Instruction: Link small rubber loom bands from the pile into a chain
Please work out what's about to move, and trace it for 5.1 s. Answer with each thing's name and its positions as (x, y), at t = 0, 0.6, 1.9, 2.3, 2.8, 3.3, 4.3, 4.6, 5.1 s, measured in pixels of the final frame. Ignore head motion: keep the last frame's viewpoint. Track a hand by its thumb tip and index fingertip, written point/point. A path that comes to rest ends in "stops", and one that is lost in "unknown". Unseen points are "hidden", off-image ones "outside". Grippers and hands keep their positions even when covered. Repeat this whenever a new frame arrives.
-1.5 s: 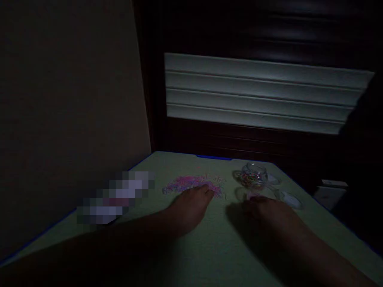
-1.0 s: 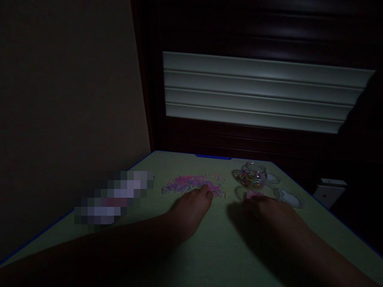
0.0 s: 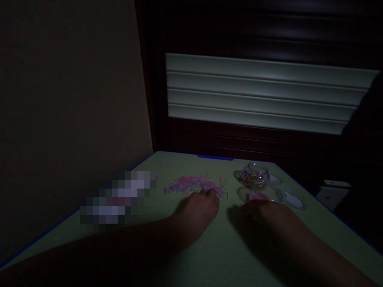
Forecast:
small pink rubber band: hidden (218, 196) (230, 204) (233, 207) (237, 207) (239, 204) (265, 188) hidden hidden
left hand: (206, 206)/(211, 205) (207, 205)/(213, 206) (229, 202)/(227, 204) (230, 204)/(228, 206) (230, 205)/(227, 208) (229, 206)/(227, 208) (229, 209)/(228, 210) stops
right hand: (252, 217)/(247, 223) (251, 217)/(246, 226) (242, 217)/(241, 223) (245, 215)/(239, 221) (248, 212)/(241, 218) (249, 210)/(243, 215) (281, 196)/(272, 198) (283, 198)/(272, 197) (257, 201)/(251, 202)

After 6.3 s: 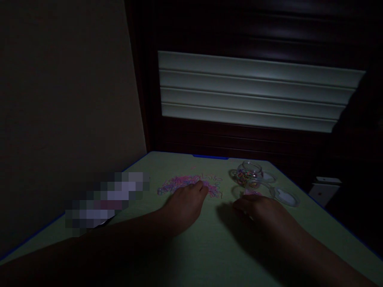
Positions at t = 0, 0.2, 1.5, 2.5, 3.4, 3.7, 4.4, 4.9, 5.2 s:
small pink rubber band: hidden hidden hidden hidden (225, 203) (226, 208) (231, 205) (251, 188) (259, 187)
left hand: (201, 197)/(205, 199) (198, 200)/(206, 198) (192, 199)/(201, 197) (194, 199)/(206, 197) (213, 207)/(219, 204) (215, 209)/(220, 207) (213, 207)/(219, 206) (211, 205)/(218, 202) (209, 204)/(217, 202)
right hand: (243, 212)/(241, 221) (243, 212)/(242, 221) (241, 213)/(241, 222) (241, 213)/(240, 222) (236, 213)/(230, 211) (231, 216)/(230, 219) (241, 211)/(237, 218) (258, 194)/(254, 192) (274, 195)/(265, 193)

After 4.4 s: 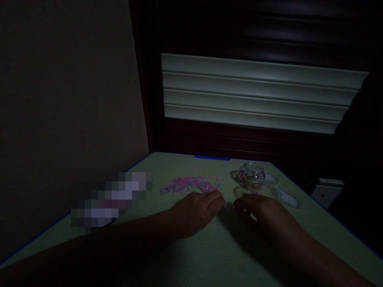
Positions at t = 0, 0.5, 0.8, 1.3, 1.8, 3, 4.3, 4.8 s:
small pink rubber band: (233, 206) (253, 189) (261, 188) hidden hidden hidden hidden hidden
small pink rubber band: hidden hidden hidden hidden hidden (229, 205) (234, 204) (249, 191)
right hand: (243, 213)/(239, 219) (261, 196)/(256, 193) (276, 196)/(267, 194) (278, 198)/(269, 196) (274, 197)/(266, 194) (243, 213)/(237, 219) (245, 208)/(239, 213) (258, 198)/(251, 194)

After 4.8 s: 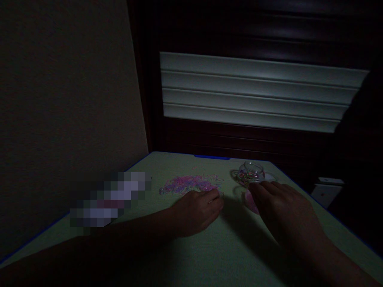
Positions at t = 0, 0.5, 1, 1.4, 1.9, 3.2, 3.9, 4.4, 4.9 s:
small pink rubber band: (249, 190) (265, 189) hidden hidden hidden hidden hidden hidden hidden
left hand: (219, 210)/(220, 208) (218, 210)/(218, 209) (218, 210)/(218, 209) (219, 210)/(219, 209) (219, 211)/(219, 210) (219, 217)/(220, 216) (221, 216)/(220, 216) (212, 216)/(217, 216) (215, 214)/(217, 216)
right hand: (258, 198)/(251, 193) (280, 198)/(270, 197) (280, 198)/(270, 198) (281, 199)/(270, 198) (277, 198)/(265, 195) (253, 217)/(246, 222) (253, 216)/(246, 221) stops

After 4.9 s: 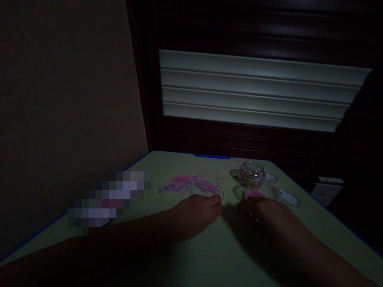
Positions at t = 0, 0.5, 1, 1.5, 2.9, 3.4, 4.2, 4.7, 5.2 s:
small pink rubber band: hidden hidden (226, 201) (231, 203) (256, 185) hidden hidden hidden hidden
left hand: (215, 214)/(216, 216) (219, 211)/(218, 211) (220, 209)/(221, 209) (220, 211)/(220, 211) (219, 212)/(222, 211) (219, 212)/(221, 212) (219, 212)/(221, 211) (218, 210)/(217, 211) (207, 200)/(210, 200)
right hand: (250, 215)/(244, 221) (250, 215)/(243, 220) (244, 211)/(234, 209) (244, 212)/(239, 218) (266, 193)/(259, 189) (279, 196)/(271, 196) (262, 196)/(257, 194) (249, 211)/(243, 218) (248, 212)/(243, 220)

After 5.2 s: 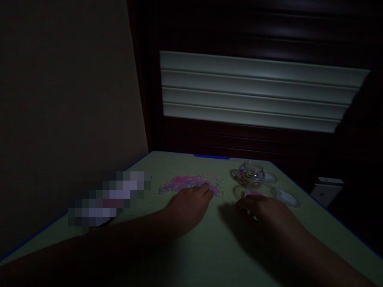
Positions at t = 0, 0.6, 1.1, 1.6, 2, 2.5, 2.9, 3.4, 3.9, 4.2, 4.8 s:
small pink rubber band: hidden hidden hidden hidden (219, 199) (225, 202) (230, 204) (233, 204) (235, 201) (248, 189) hidden
left hand: (207, 200)/(209, 200) (191, 197)/(199, 197) (191, 199)/(199, 198) (196, 201)/(205, 199) (215, 204)/(219, 206) (218, 208)/(221, 209) (219, 211)/(222, 211) (220, 211)/(222, 212) (218, 212)/(222, 211) (218, 211)/(223, 211) (217, 212)/(219, 213)
right hand: (247, 212)/(242, 220) (247, 211)/(243, 220) (247, 213)/(243, 220) (248, 213)/(245, 220) (246, 208)/(241, 215) (243, 208)/(235, 212) (243, 210)/(239, 218) (244, 209)/(239, 216) (248, 207)/(240, 213) (258, 197)/(252, 197) (277, 197)/(267, 198)

